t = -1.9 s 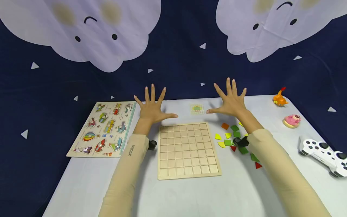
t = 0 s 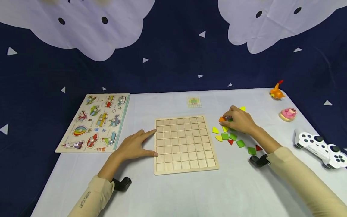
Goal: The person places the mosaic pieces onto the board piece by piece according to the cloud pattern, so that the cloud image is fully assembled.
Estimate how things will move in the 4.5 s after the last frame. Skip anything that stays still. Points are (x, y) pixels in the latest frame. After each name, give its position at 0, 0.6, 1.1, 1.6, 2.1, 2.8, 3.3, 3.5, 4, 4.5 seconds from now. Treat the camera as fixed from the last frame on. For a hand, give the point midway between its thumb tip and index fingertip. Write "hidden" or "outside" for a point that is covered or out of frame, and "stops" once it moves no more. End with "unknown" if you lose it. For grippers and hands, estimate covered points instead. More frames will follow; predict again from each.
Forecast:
orange square mosaic tile: (222, 120) (220, 120) (207, 120) (191, 124) (182, 126) stops
right hand: (223, 121) (223, 123) (209, 122) (192, 126) (183, 127) (181, 129) (197, 125) (206, 126) (218, 131) (220, 131)

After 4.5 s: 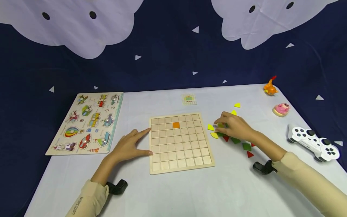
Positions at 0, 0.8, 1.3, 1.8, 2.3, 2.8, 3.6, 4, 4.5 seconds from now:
yellow quarter-circle mosaic tile: (210, 127) (211, 128) (209, 128) (209, 128) (209, 128) (209, 127) (186, 125) (175, 125) (169, 126)
right hand: (216, 129) (214, 130) (212, 130) (212, 131) (211, 130) (211, 129) (189, 126) (178, 126) (171, 127)

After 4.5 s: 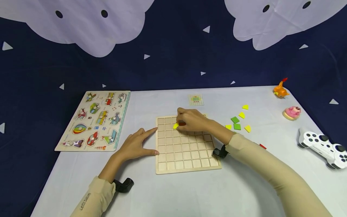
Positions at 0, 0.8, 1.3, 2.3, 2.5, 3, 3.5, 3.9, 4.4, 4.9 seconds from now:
yellow quarter-circle mosaic tile: (229, 127) (229, 127) (229, 127) (229, 127) (228, 127) (226, 126) (226, 125) (226, 125) (225, 125) (218, 123)
right hand: (178, 127) (176, 127) (190, 124) (230, 126) (231, 128) (228, 127) (228, 129) (227, 125) (227, 127) (220, 125)

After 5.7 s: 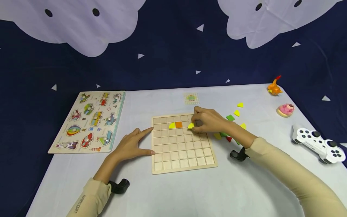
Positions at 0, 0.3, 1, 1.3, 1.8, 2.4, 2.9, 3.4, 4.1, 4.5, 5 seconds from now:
yellow quarter-circle mosaic tile: (191, 126) (183, 127) (168, 131) (165, 132) stops
right hand: (193, 127) (185, 128) (170, 132) (167, 133) (166, 133) (166, 135) (167, 131) (202, 118) (241, 122) (247, 127) (246, 131)

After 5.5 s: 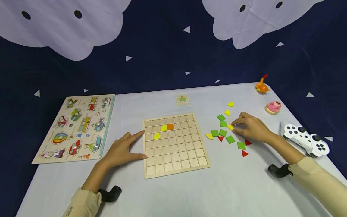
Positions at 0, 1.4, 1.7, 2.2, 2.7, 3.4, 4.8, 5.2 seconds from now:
yellow quarter-circle mosaic tile: (230, 127) (206, 127) (196, 129) (180, 133) (166, 140) (156, 142) stops
right hand: (234, 129) (209, 130) (199, 131) (183, 135) (169, 141) (159, 144) (198, 133) (212, 135)

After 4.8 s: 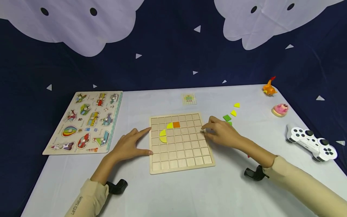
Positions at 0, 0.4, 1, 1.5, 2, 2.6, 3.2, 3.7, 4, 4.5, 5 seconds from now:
yellow quarter-circle mosaic tile: (215, 136) (215, 136) (212, 138) (213, 138) (213, 135) (197, 125) (184, 123) stops
right hand: (204, 132) (218, 135) (215, 138) (216, 140) (215, 138) (197, 128) (185, 125) (184, 126) (184, 126) (203, 118) (233, 110)

